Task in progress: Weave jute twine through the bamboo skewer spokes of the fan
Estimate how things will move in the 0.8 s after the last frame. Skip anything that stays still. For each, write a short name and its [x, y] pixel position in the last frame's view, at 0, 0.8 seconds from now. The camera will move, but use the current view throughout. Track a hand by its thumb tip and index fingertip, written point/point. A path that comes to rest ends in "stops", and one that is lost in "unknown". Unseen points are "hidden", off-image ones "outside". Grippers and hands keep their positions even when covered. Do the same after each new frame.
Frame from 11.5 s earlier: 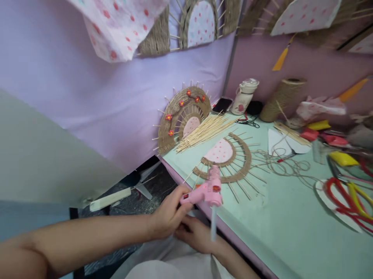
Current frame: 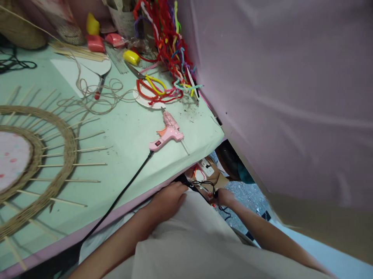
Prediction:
black power cord with plug: [209, 191] [161, 196]
right hand: [214, 198]/[219, 198] [194, 225]/[192, 210]

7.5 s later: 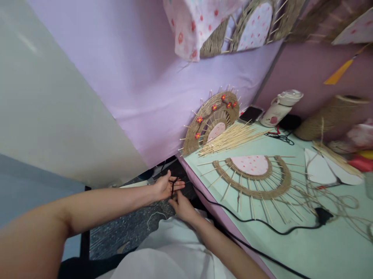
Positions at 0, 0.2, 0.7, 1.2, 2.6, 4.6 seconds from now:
black glue gun cord: [259, 252] [260, 251] outside [276, 264] [237, 241] [272, 256]
white power strip: [134, 184] [134, 184] [134, 184] [134, 184] [131, 191] hidden
left hand: [170, 169]/[178, 179] [163, 164]/[171, 172] [191, 218]/[197, 205] [167, 249]/[153, 254] [125, 189]/[131, 188] [188, 231]/[181, 226]

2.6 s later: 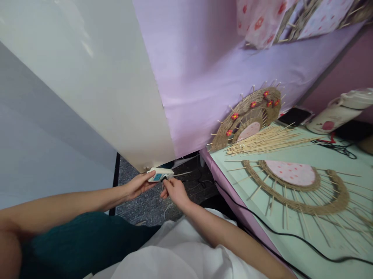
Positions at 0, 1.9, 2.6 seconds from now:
black glue gun cord: [262, 246] [308, 274] outside
left hand: [155, 171]/[158, 172] [214, 220]/[206, 215] [311, 235]/[307, 238]
right hand: [163, 181]/[163, 187] [227, 223]/[216, 218] outside

